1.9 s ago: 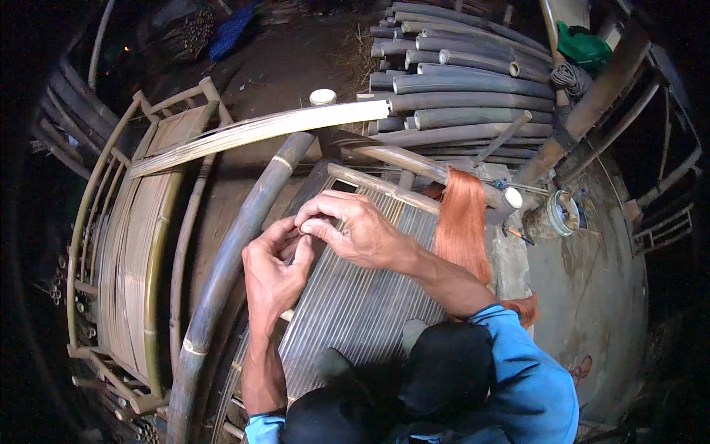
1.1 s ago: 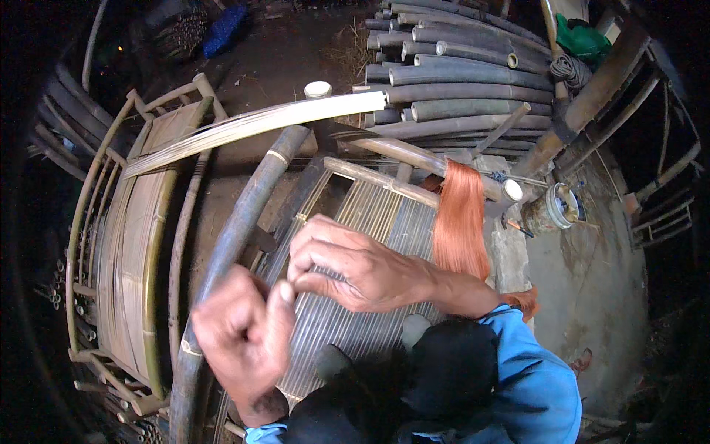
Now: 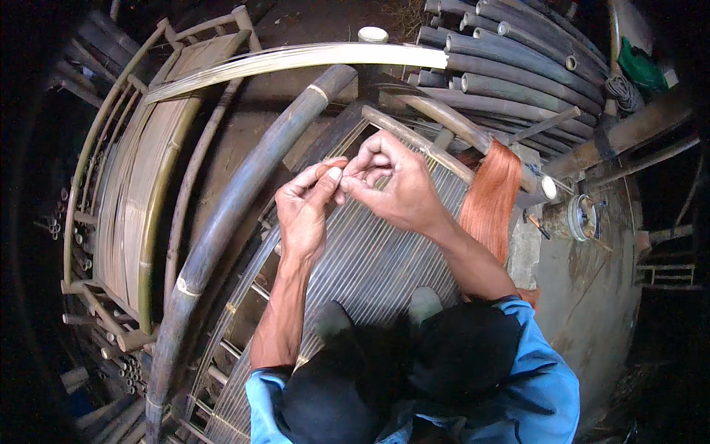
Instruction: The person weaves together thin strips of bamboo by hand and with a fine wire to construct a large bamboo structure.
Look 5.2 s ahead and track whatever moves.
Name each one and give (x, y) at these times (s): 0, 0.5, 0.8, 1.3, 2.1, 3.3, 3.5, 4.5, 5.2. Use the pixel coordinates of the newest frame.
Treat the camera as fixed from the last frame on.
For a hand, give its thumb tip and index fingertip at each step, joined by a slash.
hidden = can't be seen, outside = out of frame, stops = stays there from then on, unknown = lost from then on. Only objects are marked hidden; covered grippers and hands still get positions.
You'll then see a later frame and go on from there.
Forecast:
thin copper-orange wire strand: (338, 166) (340, 168) (353, 168) (343, 176) (350, 177) (340, 174) (328, 181) (317, 280) (281, 427)
left hand: (339, 175)/(343, 164) (337, 177)/(321, 147) (352, 177)/(345, 156) (343, 179)/(344, 170) (345, 183)/(342, 163) (328, 182)/(326, 177) (314, 181)/(307, 212) (241, 306)/(226, 304) (270, 440)/(261, 443)
right hand: (350, 177)/(361, 164) (357, 171)/(355, 163) (362, 167)/(361, 162) (353, 180)/(343, 172) (356, 177)/(349, 168) (360, 175)/(352, 167) (360, 180)/(350, 173) (592, 187)/(592, 174) (313, 283)/(300, 267)

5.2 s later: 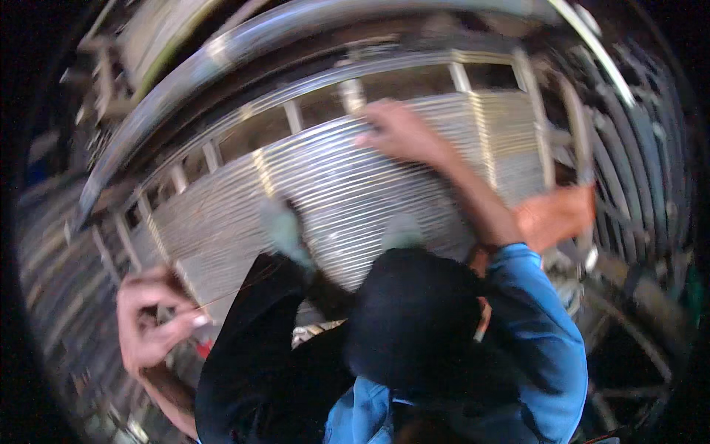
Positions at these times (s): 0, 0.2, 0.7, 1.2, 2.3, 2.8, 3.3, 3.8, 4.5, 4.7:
thin copper-orange wire strand: (222, 297) hidden hidden hidden (449, 202) (446, 219) (448, 225) (448, 211) (443, 198) (399, 181)
left hand: (198, 310)/(185, 306) (121, 228)/(125, 243) (162, 43)/(161, 28) (198, 57)/(207, 32) (449, 231)/(443, 229) (467, 240)/(458, 235) (462, 226)/(459, 225) (460, 211)/(453, 218) (426, 197)/(434, 193) (387, 183)/(397, 170)
right hand: (362, 145)/(359, 120) (319, 231)/(311, 235) (445, 300)/(442, 302) (453, 370)/(457, 375) (458, 256)/(466, 258) (446, 257)/(445, 259) (443, 256)/(447, 258) (443, 249)/(449, 248) (430, 235)/(457, 220) (413, 224)/(452, 192)

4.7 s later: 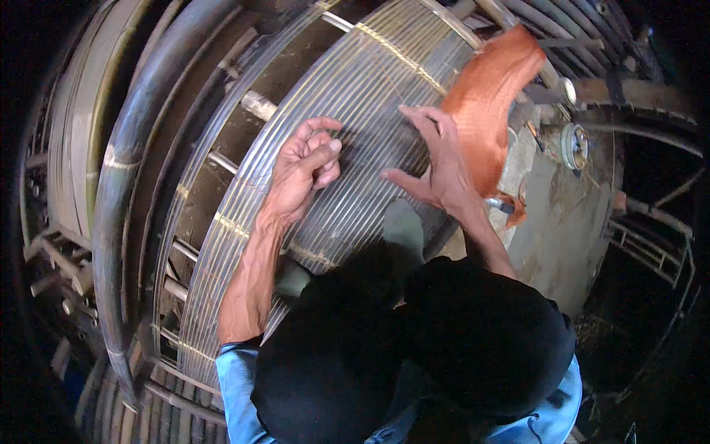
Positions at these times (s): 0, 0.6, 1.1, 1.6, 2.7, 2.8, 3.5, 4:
thin copper-orange wire strand: (349, 135) (153, 281) (166, 226) (151, 314) (282, 192) (292, 178) (286, 216) (263, 197)
left hand: (340, 145)/(341, 128) (73, 306)/(67, 289) (157, 236)/(141, 196) (127, 387)/(127, 387) (244, 229)/(247, 255) (262, 225)/(263, 252) (281, 212)/(283, 209) (158, 317)/(166, 324)
right hand: (393, 166)/(405, 111) (450, 159)/(460, 140) (265, 273)/(181, 196) (490, 9)/(492, 39) (356, 102)/(372, 129) (363, 89)/(382, 114) (296, 208)/(293, 208) (463, 71)/(462, 72)

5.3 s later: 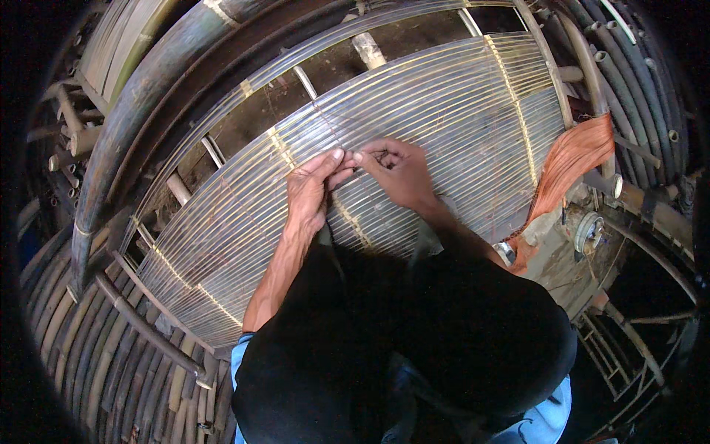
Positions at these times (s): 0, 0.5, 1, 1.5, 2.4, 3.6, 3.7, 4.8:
thin copper-orange wire strand: (349, 155) (343, 159) (340, 164) (339, 152) (332, 164) (342, 140) (339, 140) (299, 150)
left hand: (336, 152)/(344, 152) (327, 147)/(336, 146) (323, 148)/(331, 151) (334, 158)/(340, 162) (330, 168)/(334, 169) (355, 164)/(356, 161) (354, 165)/(354, 162) (287, 166)/(292, 159)
right hand: (361, 158)/(362, 156) (354, 173)/(357, 173) (352, 180)/(355, 180) (349, 159)/(343, 143) (338, 158)/(337, 152) (360, 111)/(345, 106) (358, 114)/(344, 108) (317, 157)/(307, 135)

